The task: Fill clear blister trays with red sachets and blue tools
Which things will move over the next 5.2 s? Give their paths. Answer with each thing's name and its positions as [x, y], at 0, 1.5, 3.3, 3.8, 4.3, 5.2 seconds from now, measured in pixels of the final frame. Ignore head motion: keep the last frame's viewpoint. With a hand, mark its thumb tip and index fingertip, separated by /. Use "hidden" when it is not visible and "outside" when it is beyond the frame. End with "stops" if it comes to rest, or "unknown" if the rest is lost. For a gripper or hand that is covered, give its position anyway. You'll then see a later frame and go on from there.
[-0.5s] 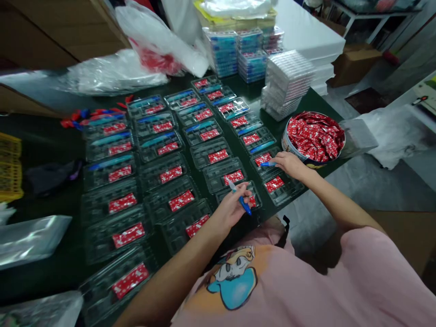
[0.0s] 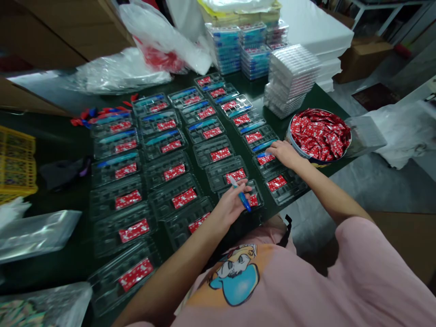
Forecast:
blue pen-shaped tool: [265, 154] [273, 163] stops
blue pen-shaped tool: [240, 194] [289, 195] hidden hidden hidden hidden
left hand: [246, 184]/[246, 181] [274, 205]/[281, 198] outside outside outside outside
right hand: [271, 153]/[267, 153] [301, 191]/[294, 188] unknown

